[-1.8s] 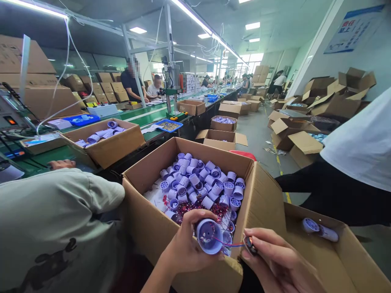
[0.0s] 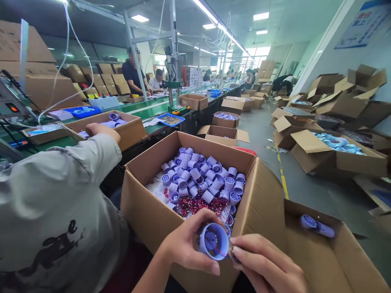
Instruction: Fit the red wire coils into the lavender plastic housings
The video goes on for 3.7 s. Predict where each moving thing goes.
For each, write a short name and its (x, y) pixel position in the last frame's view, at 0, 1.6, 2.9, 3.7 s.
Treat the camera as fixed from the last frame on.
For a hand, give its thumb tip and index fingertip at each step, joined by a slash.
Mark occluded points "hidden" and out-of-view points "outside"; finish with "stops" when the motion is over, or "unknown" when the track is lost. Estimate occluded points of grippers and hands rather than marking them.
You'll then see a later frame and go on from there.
lavender plastic housing: (214, 241) (209, 241) (217, 251) (222, 250)
red wire coil: (235, 256) (237, 257) (222, 250) (225, 254)
left hand: (220, 292)/(219, 228) (212, 289)/(217, 230) outside/(229, 241) outside/(236, 244)
right hand: (243, 259)/(231, 258) (244, 261)/(236, 262) (227, 250)/(222, 252) (225, 253)/(220, 225)

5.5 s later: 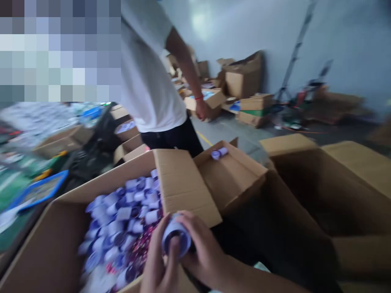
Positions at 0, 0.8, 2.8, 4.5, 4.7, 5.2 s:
lavender plastic housing: (176, 237) (172, 244) (216, 179) stops
red wire coil: (177, 240) (171, 249) hidden hidden hidden hidden
lavender plastic housing: hidden hidden (89, 255) (132, 282) (121, 287) (120, 291)
left hand: (169, 246)/(165, 220) (167, 248)/(162, 227) (89, 260)/(87, 245) (153, 282)/(120, 266) (141, 283)/(112, 272) (138, 288)/(93, 292)
right hand: (171, 256)/(174, 221) (174, 250)/(166, 227) (132, 242)/(131, 242) (143, 277)/(148, 285) unknown

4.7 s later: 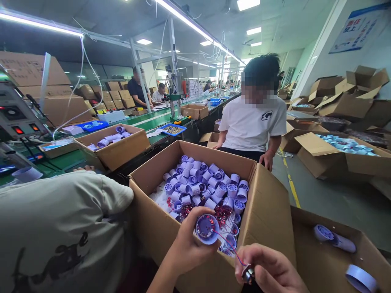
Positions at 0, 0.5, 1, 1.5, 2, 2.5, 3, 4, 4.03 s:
lavender plastic housing: (207, 229) (212, 232) (216, 240) (219, 240) (219, 241) (224, 246) (220, 243) (230, 240) (230, 240)
red wire coil: hidden hidden hidden (218, 244) (217, 244) (221, 249) (219, 246) (229, 240) (229, 240)
left hand: (214, 242)/(211, 215) (214, 243)/(207, 215) (226, 244)/(214, 226) (223, 239)/(217, 229) (227, 243)/(219, 229) (219, 242)/(224, 235) (219, 240)/(222, 234) (232, 236)/(229, 221) (233, 237)/(230, 221)

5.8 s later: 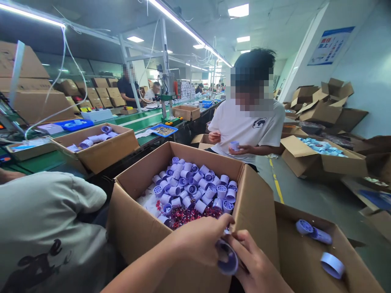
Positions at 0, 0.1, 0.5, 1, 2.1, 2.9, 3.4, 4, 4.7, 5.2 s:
lavender plastic housing: (227, 256) (239, 255) (278, 227) hidden hidden hidden hidden hidden hidden hidden
red wire coil: (225, 258) (238, 255) hidden hidden hidden hidden hidden hidden hidden hidden
lavender plastic housing: hidden hidden hidden (180, 183) (170, 193) (186, 218) (196, 217) (201, 218) (208, 225) (211, 234)
red wire coil: hidden hidden hidden hidden hidden (246, 241) (232, 252) (221, 242) (215, 231) (214, 238)
left hand: (217, 257)/(231, 230) (213, 239)/(223, 220) (193, 207)/(187, 204) (179, 194)/(181, 185) (184, 199)/(177, 190) (204, 236)/(197, 205) (194, 205)/(200, 201) (197, 207)/(204, 205) (205, 214)/(211, 211) (206, 215)/(214, 213)
right hand: (234, 258)/(221, 239) (246, 259)/(239, 238) (208, 217)/(205, 212) (189, 201)/(189, 201) (191, 191)/(193, 190) (246, 253)/(237, 237) (221, 263)/(221, 244) (210, 249)/(207, 233) (216, 231)/(208, 227) (214, 235)/(211, 219)

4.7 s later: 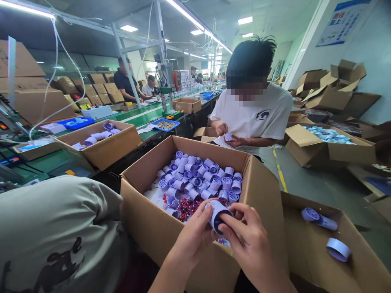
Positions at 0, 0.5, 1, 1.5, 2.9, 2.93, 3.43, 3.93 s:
lavender plastic housing: (220, 216) (224, 225) (229, 225) (230, 228) (245, 219) (246, 219) (316, 217) (316, 217)
red wire coil: (224, 221) (223, 228) (220, 226) (217, 229) (218, 222) (221, 221) hidden hidden
left hand: (213, 205)/(219, 202) (215, 206)/(221, 204) (213, 205)/(219, 205) (217, 206)/(219, 206) (218, 206)/(219, 204) (218, 203)/(219, 201) (184, 192)/(186, 188) (176, 171)/(176, 172)
right hand: (225, 221)/(217, 218) (223, 225)/(219, 210) (218, 225)/(212, 208) (216, 226)/(215, 215) (213, 220)/(215, 207) (218, 220)/(219, 207) (232, 196)/(229, 193) unknown

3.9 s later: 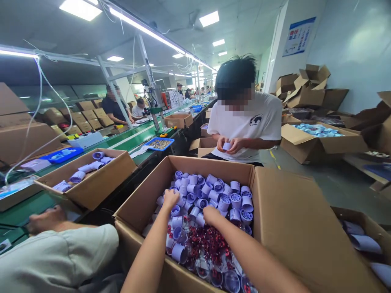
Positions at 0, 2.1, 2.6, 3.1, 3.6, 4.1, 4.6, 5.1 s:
lavender plastic housing: hidden (224, 270) outside outside outside outside outside outside
left hand: (178, 195)/(178, 196) outside/(222, 248) outside/(234, 285) outside outside/(248, 277) outside/(257, 286) outside/(256, 283) outside/(257, 285)

